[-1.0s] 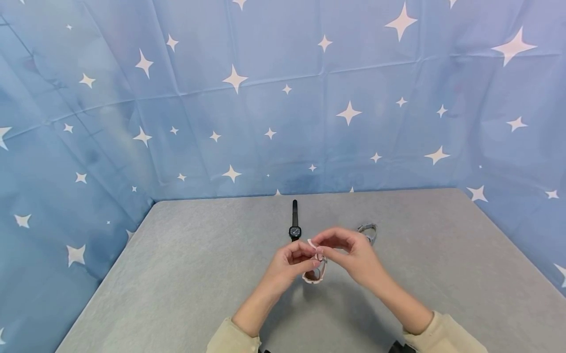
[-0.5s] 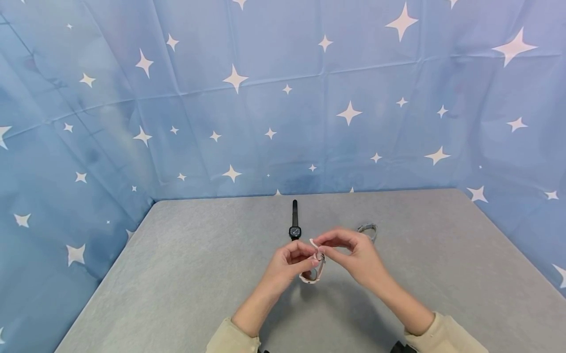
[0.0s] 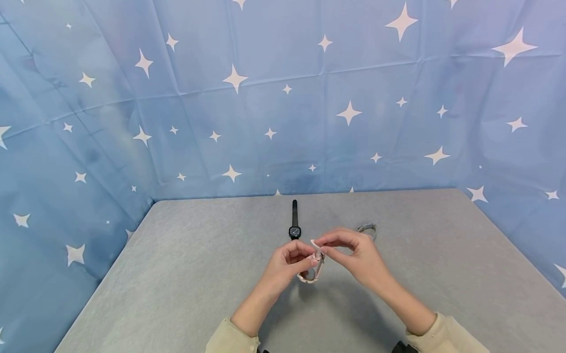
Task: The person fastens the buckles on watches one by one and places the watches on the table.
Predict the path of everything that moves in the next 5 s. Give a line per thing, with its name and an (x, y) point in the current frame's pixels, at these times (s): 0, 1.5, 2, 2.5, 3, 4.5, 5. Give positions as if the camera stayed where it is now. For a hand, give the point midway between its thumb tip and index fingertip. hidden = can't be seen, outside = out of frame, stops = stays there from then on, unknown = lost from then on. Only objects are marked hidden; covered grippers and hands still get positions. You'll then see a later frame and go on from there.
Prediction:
pink watch: (312, 267) (307, 267) (308, 266) (310, 264) (316, 260) (317, 253) (319, 250)
left hand: (323, 259) (320, 259) (321, 259) (323, 258) (324, 254) (320, 248) (314, 245)
right hand: (327, 246) (329, 258) (329, 260) (325, 256) (326, 256) (320, 253) (325, 249)

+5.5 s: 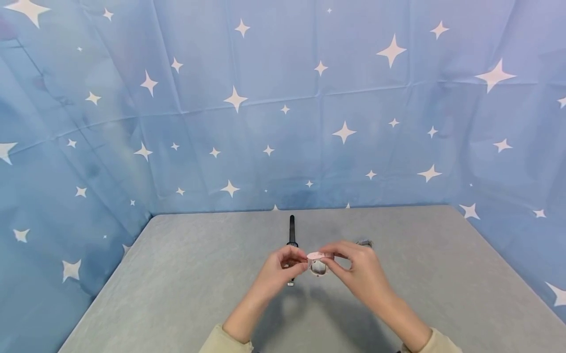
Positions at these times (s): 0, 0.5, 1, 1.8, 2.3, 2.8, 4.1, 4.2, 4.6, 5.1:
pink watch: (317, 264) (315, 268) (312, 272) (310, 272) (309, 276) (309, 277) (309, 272) (309, 272) stops
left hand: (315, 261) (322, 265) (323, 269) (320, 270) (319, 272) (318, 272) (317, 270) (317, 270) stops
right hand: (327, 259) (324, 260) (321, 269) (323, 273) (322, 274) (323, 276) (325, 270) (327, 271) (325, 271) (330, 267)

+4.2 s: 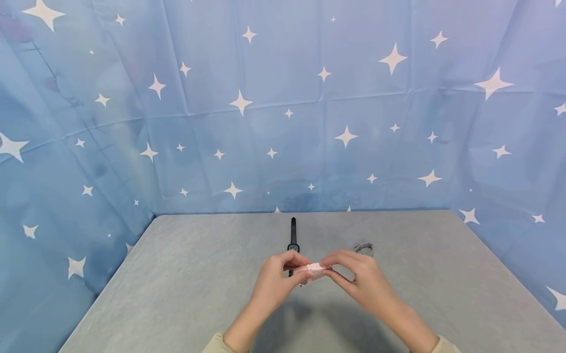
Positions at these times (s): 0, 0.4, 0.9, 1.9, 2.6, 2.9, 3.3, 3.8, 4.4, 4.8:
pink watch: (311, 272) (312, 273) (314, 275) (322, 271) (320, 266) (320, 266) (320, 268) (323, 266) (327, 262) (326, 261)
left hand: (320, 269) (325, 271) (323, 267) (326, 258) (323, 253) (324, 254) (322, 256) (324, 259) (329, 262) (329, 261)
right hand: (329, 271) (327, 270) (332, 266) (335, 257) (331, 265) (331, 267) (331, 266) (335, 262) (339, 257) (336, 255)

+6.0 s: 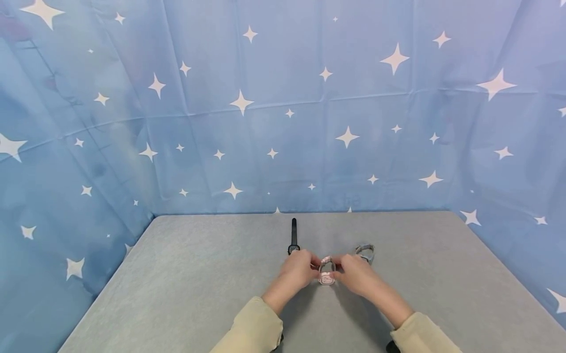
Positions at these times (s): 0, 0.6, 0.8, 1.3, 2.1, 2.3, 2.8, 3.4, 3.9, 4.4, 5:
black watch: (294, 248) (294, 248) (294, 248) (295, 255) (296, 256) (295, 256) (293, 258) (300, 264) (309, 270) (313, 271) (325, 275)
left hand: (329, 272) (328, 272) (325, 269) (303, 265) (299, 269) (301, 266) (301, 260) (307, 262) (316, 260) (321, 269) (324, 284)
right hand: (337, 273) (339, 275) (338, 275) (342, 266) (339, 268) (337, 269) (334, 271) (323, 267) (322, 253) (324, 242) (341, 236)

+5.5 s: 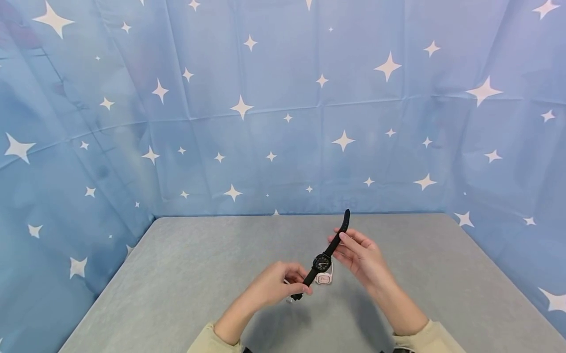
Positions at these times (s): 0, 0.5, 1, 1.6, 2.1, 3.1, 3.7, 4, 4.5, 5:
black watch: (322, 263) (325, 261) (323, 263) (321, 264) (319, 266) (319, 268) (319, 269) (320, 271) (319, 274) (318, 275)
left hand: (319, 290) (309, 269) (296, 254) (290, 247) (290, 244) (297, 247) (301, 250) (303, 252) (308, 256) (313, 260)
right hand: (345, 233) (349, 231) (348, 234) (342, 238) (337, 243) (330, 250) (329, 254) (327, 257) (324, 260) (323, 263)

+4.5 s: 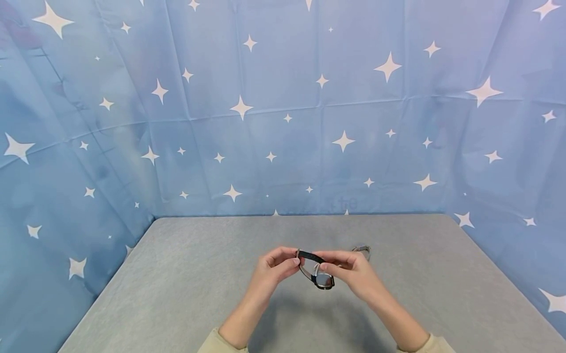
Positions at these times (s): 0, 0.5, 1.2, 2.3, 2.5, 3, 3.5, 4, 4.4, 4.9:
black watch: (319, 275) (318, 276) (308, 280) (307, 286) (306, 287) (305, 289) (306, 289) (307, 287) (307, 285) (306, 291)
left hand: (308, 257) (313, 261) (316, 266) (321, 275) (321, 276) (323, 273) (324, 277) stops
right hand: (324, 261) (323, 264) (325, 262) (318, 271) (317, 271) (322, 273) (322, 268) (330, 260) (329, 256) (326, 266)

